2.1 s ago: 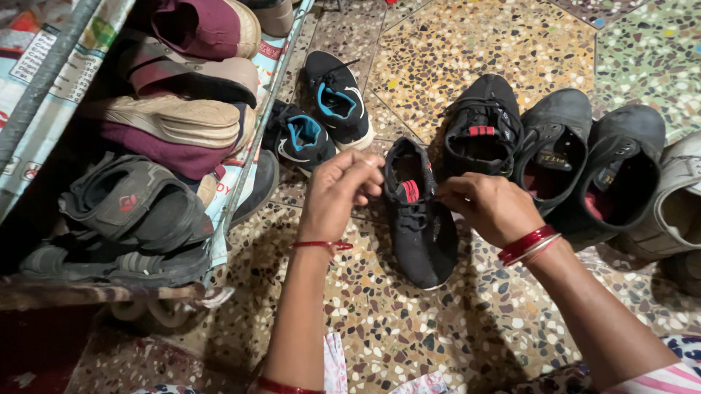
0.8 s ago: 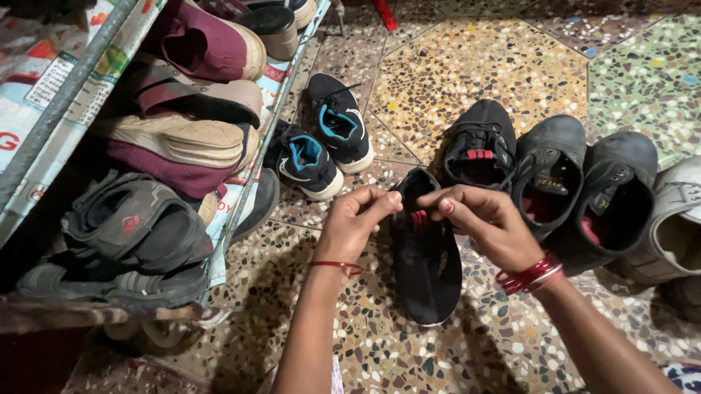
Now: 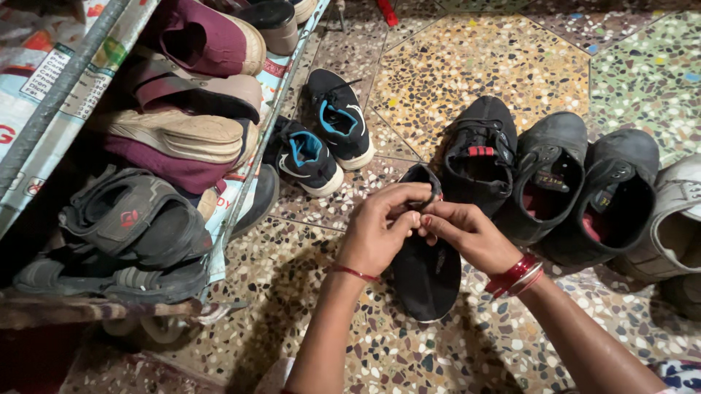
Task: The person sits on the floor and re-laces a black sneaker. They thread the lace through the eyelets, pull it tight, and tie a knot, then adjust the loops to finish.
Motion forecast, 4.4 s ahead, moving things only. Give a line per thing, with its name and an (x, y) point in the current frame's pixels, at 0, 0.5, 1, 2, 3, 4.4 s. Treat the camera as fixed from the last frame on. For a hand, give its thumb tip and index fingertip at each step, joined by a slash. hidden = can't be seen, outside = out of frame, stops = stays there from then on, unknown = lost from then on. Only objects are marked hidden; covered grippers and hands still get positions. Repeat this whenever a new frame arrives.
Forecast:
left hand: (414, 215)/(425, 195) (415, 211)/(413, 200) (426, 226)/(425, 218) (405, 200)/(396, 212) (409, 221)/(385, 218) (415, 227)/(428, 193)
right hand: (425, 222)/(414, 228) (431, 210)/(421, 222) (437, 204)/(425, 209) (438, 225)/(440, 215) (470, 193)/(463, 204) (428, 225)/(418, 214)

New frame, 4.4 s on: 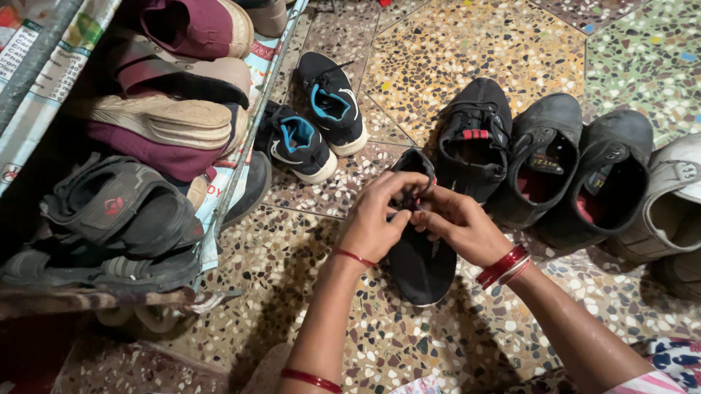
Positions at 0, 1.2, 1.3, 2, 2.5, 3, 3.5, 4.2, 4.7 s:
left hand: (408, 214)/(421, 180) (401, 192)/(396, 188) (412, 196)/(410, 193) (415, 212)/(408, 201) (410, 203)/(409, 208) (388, 184)/(381, 191) (382, 173)/(373, 179) (368, 172)/(370, 183) (395, 192)/(393, 189)
right hand: (421, 213)/(411, 201) (425, 204)/(427, 200) (428, 203)/(427, 198) (429, 209)/(426, 204) (427, 218)/(426, 209) (438, 230)/(442, 234) (447, 225)/(448, 229) (442, 221)/(440, 237) (435, 230)/(438, 241)

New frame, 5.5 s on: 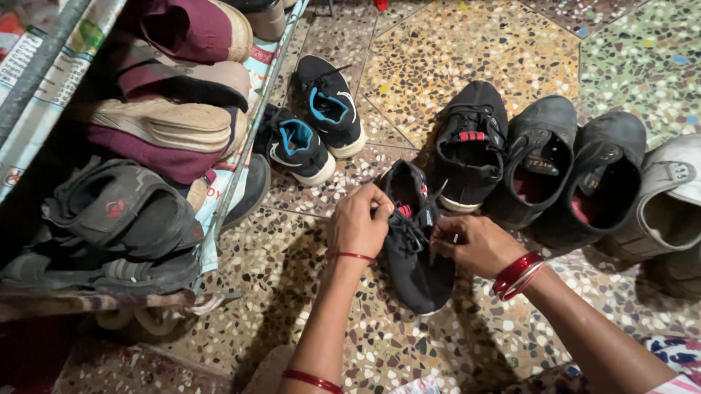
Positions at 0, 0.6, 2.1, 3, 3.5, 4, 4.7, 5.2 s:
black lace-up sneaker with red tongue tab: (415, 238) (413, 237) (391, 230) (393, 227) (378, 235) (377, 237) (379, 241) (388, 231)
left hand: (387, 204)/(384, 203) (411, 229)/(403, 205) (380, 217)/(375, 201) (373, 216)/(359, 201) (336, 235)/(347, 221) (337, 242)/(347, 223) (361, 241)/(370, 219) (371, 226)/(370, 211)
right hand: (434, 244)/(437, 242) (418, 262)/(438, 211) (408, 275)/(413, 203) (431, 269)/(423, 196) (435, 241)/(437, 190) (432, 242)/(431, 197) (418, 249)/(418, 198) (398, 257)/(412, 187)

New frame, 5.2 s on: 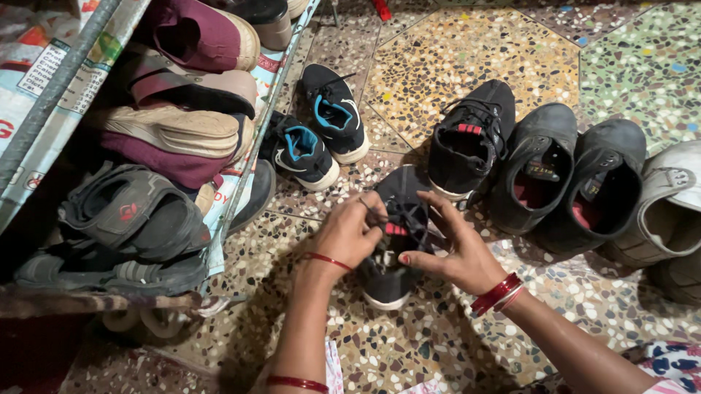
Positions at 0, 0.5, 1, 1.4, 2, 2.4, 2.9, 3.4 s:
left hand: (379, 230)/(377, 216) (389, 223)/(391, 184) (400, 225)/(389, 186) (409, 227)/(401, 191) (391, 212)/(392, 190) (383, 195)/(383, 191) (375, 194)/(372, 181) (364, 199)/(352, 191)
right hand: (405, 260)/(418, 192) (424, 255)/(433, 182) (427, 248)/(430, 191) (427, 240)/(432, 198) (439, 235)/(434, 217) (453, 224)/(455, 231) (444, 216)/(437, 223) (438, 231)/(435, 243)

